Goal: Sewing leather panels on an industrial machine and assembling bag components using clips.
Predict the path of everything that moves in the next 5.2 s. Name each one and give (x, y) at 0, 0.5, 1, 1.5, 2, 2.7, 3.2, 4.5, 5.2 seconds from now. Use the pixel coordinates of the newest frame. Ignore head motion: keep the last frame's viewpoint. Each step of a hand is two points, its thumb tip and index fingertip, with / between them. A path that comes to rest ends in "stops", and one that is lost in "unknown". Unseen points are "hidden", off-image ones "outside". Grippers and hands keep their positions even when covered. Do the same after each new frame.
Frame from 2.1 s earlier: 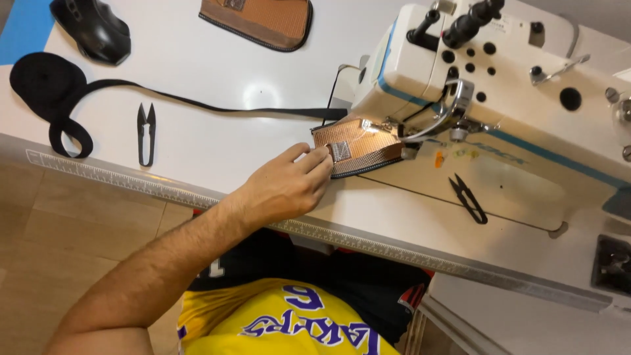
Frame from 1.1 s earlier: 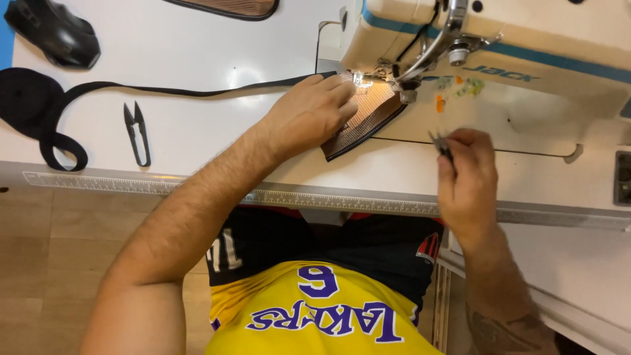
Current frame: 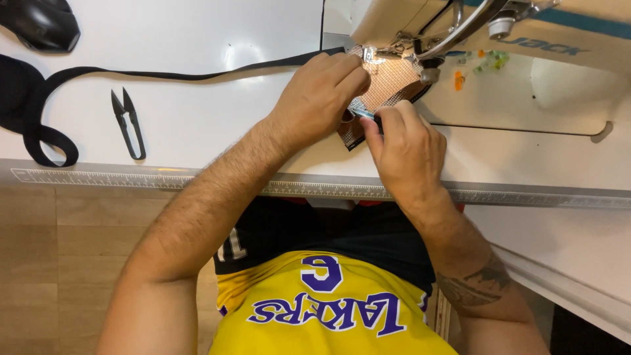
tan leather side panel with D-ring: (385, 91) (374, 96) (381, 88) (381, 86) (376, 97) (368, 93) (376, 137) (343, 173) (340, 166)
black thread snips: (371, 117) (391, 112) (377, 108) (365, 100) (433, 101) (449, 96) (433, 183) (359, 153) (357, 168)
left hand: (352, 91)/(358, 90) (331, 60)/(331, 67) (340, 81)/(343, 87) (346, 79)/(347, 84) (354, 88)/(351, 62) (329, 53)/(337, 50) (352, 100)/(353, 98) (314, 155)/(306, 180) (315, 157)/(306, 174)
right hand: (364, 118)/(381, 118) (381, 109)/(395, 107) (369, 109)/(387, 107) (356, 101)/(378, 99) (393, 106)/(430, 94) (409, 99)/(434, 119) (403, 173)/(424, 195) (351, 145)/(360, 154) (351, 170)/(361, 164)

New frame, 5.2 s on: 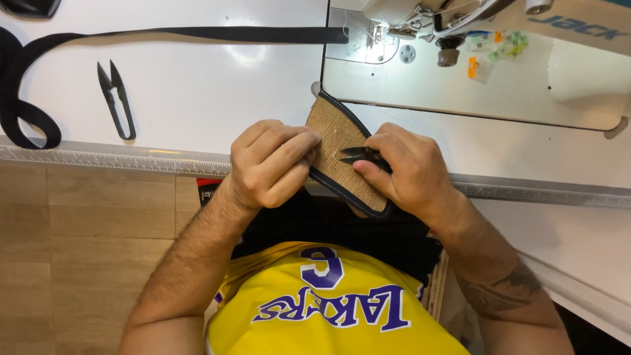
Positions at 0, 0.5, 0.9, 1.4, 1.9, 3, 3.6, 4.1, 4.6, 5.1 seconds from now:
tan leather side panel with D-ring: (344, 153) (347, 160) (321, 205) (248, 119) (260, 130) (294, 117) (308, 126) (338, 147) outside outside
tan leather side panel with D-ring: hidden hidden hidden hidden hidden outside (206, 49) (189, 65) outside hidden
black thread snips: (363, 156) (358, 167) (456, 97) (447, 93) hidden (457, 95) (457, 95) (457, 95) hidden hidden
left hand: (319, 142)/(308, 160) (331, 157)/(319, 176) (300, 159)/(293, 170) (241, 64)/(250, 20) (258, 149)/(237, 120) outside (194, 128)/(191, 96) (202, 127)/(187, 117) outside unknown
right hand: (356, 157)/(366, 152) (354, 169)/(362, 166) (443, 99)/(463, 96) (439, 99)/(454, 84) (384, 94)/(403, 75) (318, 109)/(327, 62) (333, 121)/(330, 75) (347, 119)/(335, 107) outside outside

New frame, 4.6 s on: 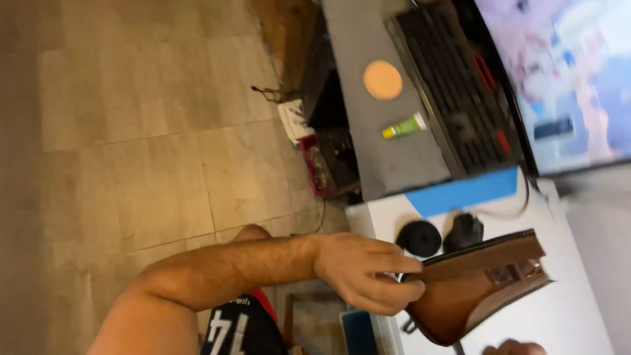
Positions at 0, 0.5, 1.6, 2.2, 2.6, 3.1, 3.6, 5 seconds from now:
tan leather side panel with D-ring: (377, 314) (197, 66) outside outside outside stops
tan leather side panel with D-ring: (473, 286) (120, 63) outside outside outside stops
left hand: (402, 292)/(400, 299) (163, 133)/(112, 84) outside outside outside outside outside outside
right hand: (500, 298)/(488, 281) (262, 50)/(246, 54) outside outside outside outside outside outside

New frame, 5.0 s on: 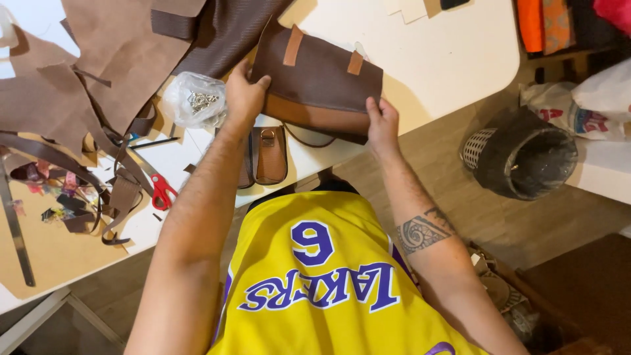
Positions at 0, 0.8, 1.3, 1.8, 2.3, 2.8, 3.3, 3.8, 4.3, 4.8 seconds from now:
tan leather side panel with D-ring: (269, 155) (269, 155) (269, 155) (269, 155) (266, 180) (225, 175) (316, 152) (383, 122) (396, 104) (380, 116)
dark brown leather bag body with tan handles: (317, 87) (307, 116) (318, 64) (308, 127) (304, 131) (301, 131) (289, 132) (300, 131) (314, 135) (313, 141)
left hand: (267, 78)/(245, 59) (258, 154)/(257, 147) (197, 87)/(194, 82) (264, 156)/(258, 161) (253, 175)/(242, 163) (209, 192)/(207, 188) (295, 164)/(296, 160) (345, 107)/(341, 78) (345, 97)/(344, 97) (350, 114)/(354, 104)
right hand: (369, 98)/(378, 116) (383, 127)/(381, 126) (507, 27)/(501, 4) (364, 120)/(367, 119) (358, 133)/(364, 138) (351, 123)/(359, 122) (324, 138)/(329, 133) (392, 114)/(396, 108) (398, 100)/(399, 90) (373, 110)/(371, 103)

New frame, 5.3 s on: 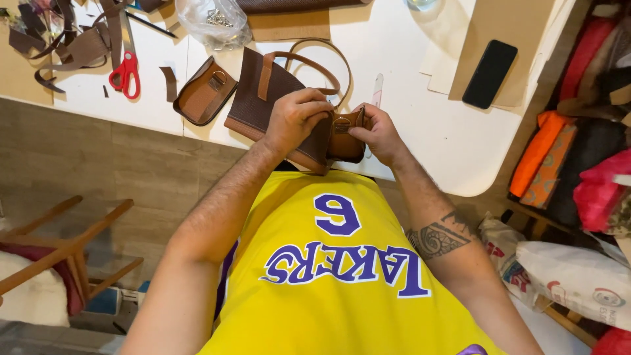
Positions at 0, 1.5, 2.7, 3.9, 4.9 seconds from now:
tan leather side panel with D-ring: (346, 136) (253, 46) (209, 41) (226, 40) outside
dark brown leather bag body with tan handles: (276, 110) (269, 105) (263, 102) (269, 101) (229, 98)
left hand: (329, 110)/(332, 109) (308, 105)/(307, 108) (307, 114)/(308, 109) (309, 115)/(309, 115) (231, 85)/(237, 89)
right hand: (347, 130)/(347, 122) (307, 112)/(312, 107) (303, 111)/(306, 115) (307, 117)/(314, 120) (270, 124)/(272, 118)

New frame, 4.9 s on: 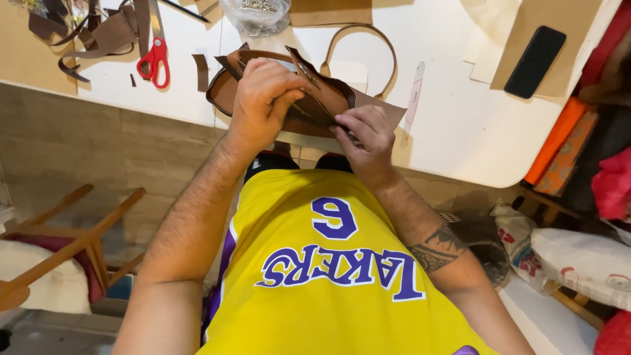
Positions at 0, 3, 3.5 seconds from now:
tan leather side panel with D-ring: (320, 91) (241, 81) (228, 81)
dark brown leather bag body with tan handles: (296, 99) (217, 101) (208, 113)
wooden chair with white cushion: (51, 264) outside (37, 227)
left hand: (306, 87)/(307, 90) (15, 286)/(9, 291) (77, 289)/(81, 265)
right hand: (332, 124)/(336, 118) (252, 123)/(252, 137) (236, 114)/(248, 119)

